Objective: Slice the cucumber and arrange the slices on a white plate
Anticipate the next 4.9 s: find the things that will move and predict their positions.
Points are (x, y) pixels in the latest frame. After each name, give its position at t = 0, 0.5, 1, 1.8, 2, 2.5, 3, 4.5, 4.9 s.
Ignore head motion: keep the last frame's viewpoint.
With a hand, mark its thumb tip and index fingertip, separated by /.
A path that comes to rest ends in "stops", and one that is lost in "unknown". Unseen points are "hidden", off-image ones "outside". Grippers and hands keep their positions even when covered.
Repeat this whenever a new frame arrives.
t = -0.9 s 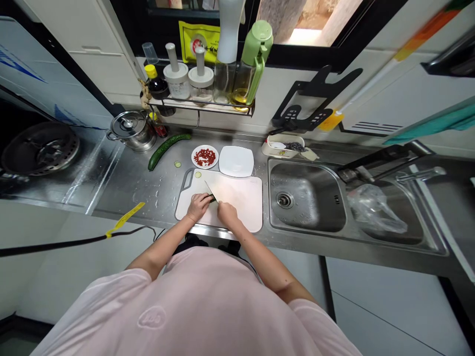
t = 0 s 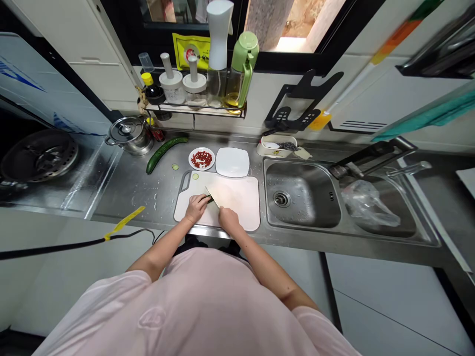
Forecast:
kitchen knife: (214, 200) (208, 191) (208, 191) (215, 200) (214, 199) (211, 194) (215, 202) (219, 203) (221, 199)
right hand: (223, 213)/(221, 214) (218, 206)/(215, 205) (218, 206)/(216, 205) (224, 217)/(223, 216) (223, 214)/(221, 214) (220, 209)/(218, 208) (225, 218)/(224, 218) (227, 217)/(227, 217) (230, 215)/(230, 209)

